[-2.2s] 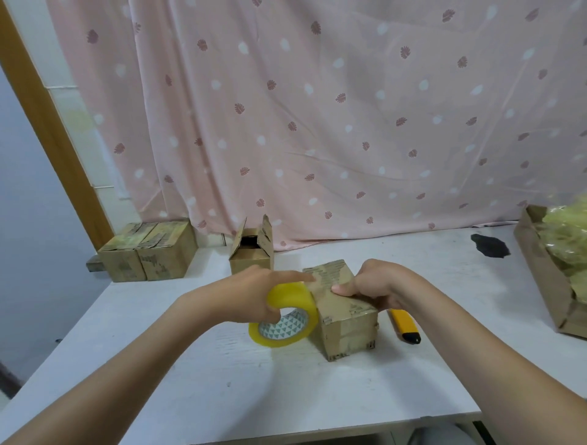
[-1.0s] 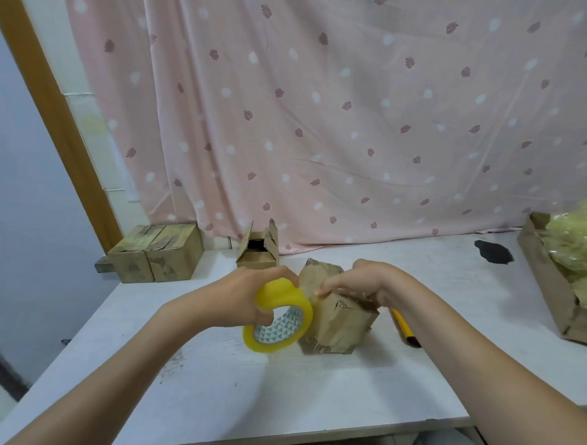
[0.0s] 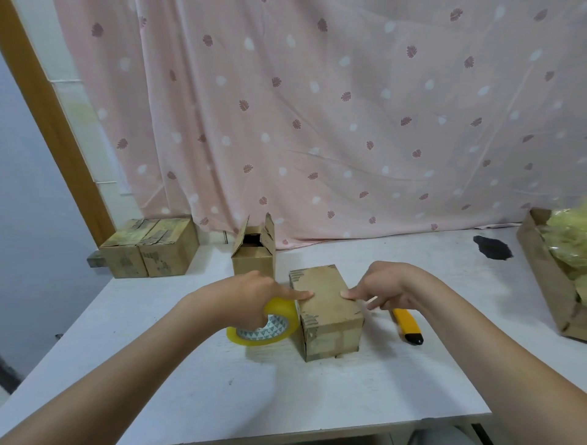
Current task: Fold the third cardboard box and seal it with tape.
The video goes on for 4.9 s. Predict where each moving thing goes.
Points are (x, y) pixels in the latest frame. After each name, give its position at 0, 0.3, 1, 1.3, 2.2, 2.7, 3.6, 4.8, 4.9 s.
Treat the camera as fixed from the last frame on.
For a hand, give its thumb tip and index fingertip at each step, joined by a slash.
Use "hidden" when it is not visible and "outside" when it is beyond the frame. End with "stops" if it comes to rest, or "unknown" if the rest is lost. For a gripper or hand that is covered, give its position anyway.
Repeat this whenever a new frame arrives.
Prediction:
yellow packing tape roll: (262, 322) (265, 322) (250, 325) (258, 319) (243, 326) (272, 324) (260, 328) (245, 331) (247, 330)
small cardboard box with corrugated top: (327, 312) (323, 313) (319, 320) (311, 322) (321, 313) (341, 314) (338, 312) (346, 325) (346, 325)
left hand: (257, 307)/(317, 287) (257, 314)/(313, 283) (253, 316)/(299, 291) (248, 318)/(285, 287) (242, 313)/(298, 284) (270, 308)/(325, 285) (261, 318)/(305, 293) (263, 322)/(296, 285) (292, 316)/(294, 289)
right hand: (336, 295)/(350, 297) (308, 294)/(333, 296) (302, 283)/(325, 280) (286, 301)/(315, 285) (321, 293)/(332, 303) (344, 292)/(352, 307) (322, 293)/(340, 299) (324, 289)/(342, 298) (324, 285)/(345, 302)

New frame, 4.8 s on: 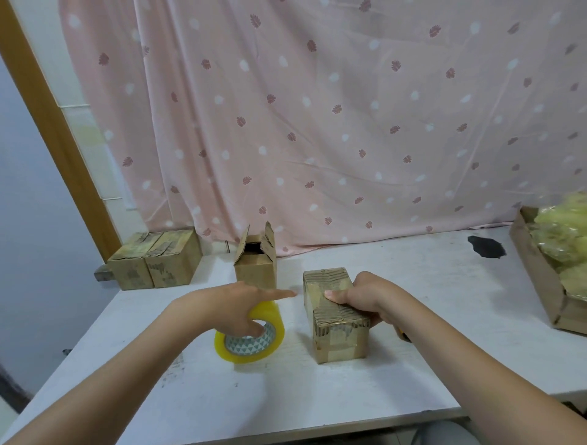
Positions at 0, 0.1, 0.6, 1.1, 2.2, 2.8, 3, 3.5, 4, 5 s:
small cardboard box with corrugated top: (336, 315) (336, 314) (305, 314) stops
yellow utility knife: (402, 333) (402, 333) (393, 309) (349, 276) (315, 309) (311, 307) (316, 303) (375, 283) (383, 322) (368, 308)
left hand: (266, 325)/(296, 288) (293, 318)/(294, 293) (282, 295)/(290, 303) (285, 298)/(285, 303) (285, 299)/(283, 304) (286, 297)/(288, 300) (282, 294)/(280, 303) (284, 295)/(277, 303) (283, 294)/(277, 303) (277, 296)/(273, 303)
right hand: (323, 292)/(341, 300) (322, 287)/(344, 303) (390, 308)/(391, 296) (338, 261)/(334, 270) (304, 297)/(316, 312) (307, 292)/(313, 301) (308, 298)/(321, 307) (370, 267)/(373, 278) (364, 276)/(371, 278) (299, 295)/(312, 264)

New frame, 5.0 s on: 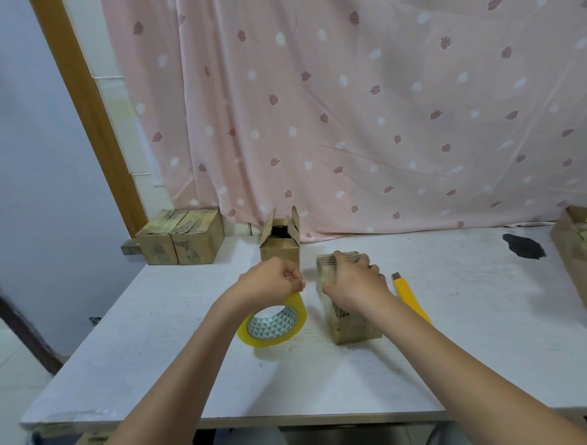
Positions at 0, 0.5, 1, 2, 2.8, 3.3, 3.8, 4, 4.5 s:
yellow packing tape roll: (272, 320) (271, 320) (267, 320) (281, 308) (270, 296) (265, 303) (269, 310) stops
small cardboard box with corrugated top: (349, 300) (359, 298) (364, 303) (364, 303) (364, 303) (367, 301) (371, 304) (369, 302) (369, 276)
left hand: (304, 282)/(300, 288) (305, 278)/(303, 284) (299, 275)/(296, 283) (287, 284)/(286, 268) (277, 283)/(283, 273) (307, 319)/(305, 303) (336, 267)/(331, 289) (346, 275)/(336, 289) (339, 246)/(328, 257)
right hand: (326, 281)/(340, 251) (338, 287)/(351, 249) (319, 261)/(349, 235) (296, 274)/(287, 275) (331, 250)/(322, 249) (363, 270)/(382, 281) (359, 270)/(379, 286) (360, 274)/(379, 289) (359, 246)/(373, 262)

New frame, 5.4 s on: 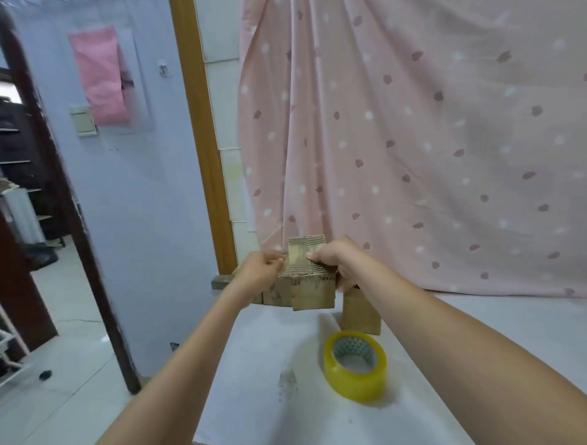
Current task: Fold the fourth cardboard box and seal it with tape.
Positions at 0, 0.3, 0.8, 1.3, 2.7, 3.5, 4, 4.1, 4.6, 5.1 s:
small cardboard box with corrugated top: (312, 273) (311, 275) (307, 280) (310, 279) (313, 285) stops
small cardboard box with torn flap: (361, 312) (361, 312) (361, 312) (361, 312) (364, 298) (432, 329) (452, 343) (453, 344) (448, 345) (443, 341)
left hand: (283, 257)/(288, 257) (298, 258)/(297, 255) (309, 282)/(300, 264) (309, 279)/(299, 259) (358, 284)/(346, 289) (451, 329)/(416, 301) (431, 341)/(433, 294) (440, 341)/(437, 300) (436, 339)/(439, 317) (429, 345)/(444, 312)
right hand: (303, 257)/(320, 265) (315, 263)/(322, 264) (307, 271)/(324, 268) (310, 267)/(318, 267) (402, 320)/(400, 314) (471, 360)/(443, 335) (483, 331)/(484, 309) (484, 326)/(485, 316) (467, 320)/(480, 312) (458, 340)/(453, 320)

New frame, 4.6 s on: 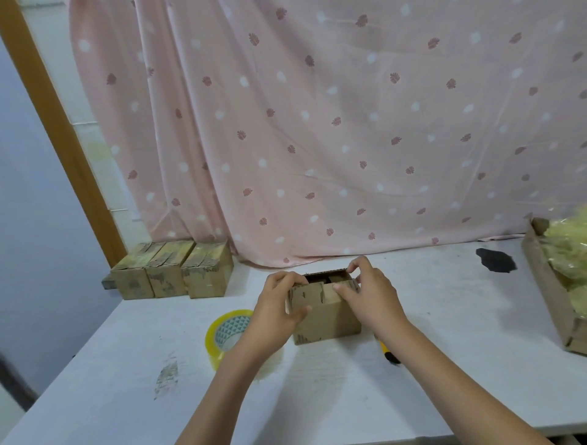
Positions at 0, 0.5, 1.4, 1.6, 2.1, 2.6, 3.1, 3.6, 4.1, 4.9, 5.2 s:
yellow packing tape roll: (231, 339) (231, 339) (231, 339) (231, 339) (231, 339) (231, 339) (231, 339) (231, 339) (231, 339) (246, 339) (245, 326)
small cardboard box with torn flap: (324, 307) (320, 304) (318, 305) (318, 305) (318, 305) (319, 304) (321, 305) (319, 309) (317, 315) (306, 330) (315, 325)
left hand: (309, 305)/(309, 283) (304, 311)/(316, 278) (291, 314)/(312, 286) (291, 311)/(312, 281) (292, 313)/(313, 283) (294, 326)/(313, 296) (299, 332)/(313, 295) (295, 321)/(309, 281) (292, 310)/(305, 277) (244, 347)/(243, 337) (248, 330)/(251, 319)
right hand: (337, 282)/(348, 272) (328, 301)/(327, 284) (328, 300)/(325, 280) (328, 300)/(324, 288) (328, 305)/(323, 293) (329, 297)/(322, 288) (328, 270)/(325, 249) (321, 299)/(322, 285) (319, 307)/(324, 279) (290, 305)/(324, 279) (257, 316)/(277, 294)

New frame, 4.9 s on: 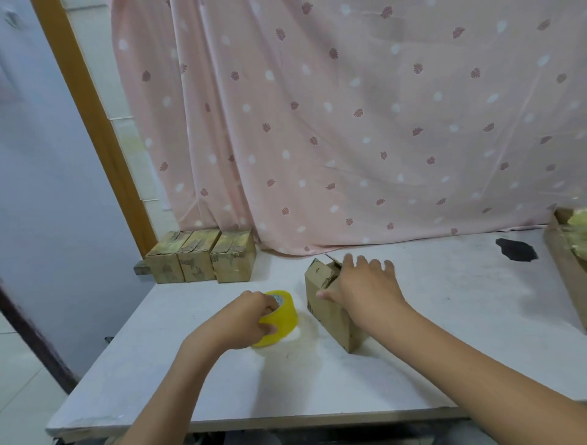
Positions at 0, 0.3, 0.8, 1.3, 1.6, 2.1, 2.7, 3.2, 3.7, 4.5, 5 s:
yellow packing tape roll: (274, 318) (276, 305) (283, 287) (273, 287) (287, 291) (289, 297) (290, 301) stops
small cardboard box with torn flap: (338, 306) (351, 296) (351, 296) (351, 296) (351, 296) (351, 296) (351, 296) (355, 294) (360, 290) (356, 291) (354, 287)
left hand: (275, 325)/(273, 315) (281, 307)/(283, 298) (289, 258)/(282, 277) (297, 253)/(281, 273) (293, 251)/(293, 270) (306, 255)/(281, 269) (315, 267)/(287, 270) (318, 265)/(317, 269) (323, 265)/(339, 275) stops
right hand: (319, 286)/(350, 263) (290, 294)/(307, 275) (312, 256)/(318, 260) (336, 244)/(340, 245) (347, 249)/(352, 251) (347, 257)/(353, 259) (345, 262)/(358, 262) (350, 269)/(359, 270) (346, 270)/(357, 276) (355, 268)/(353, 265) (353, 267)/(352, 272)

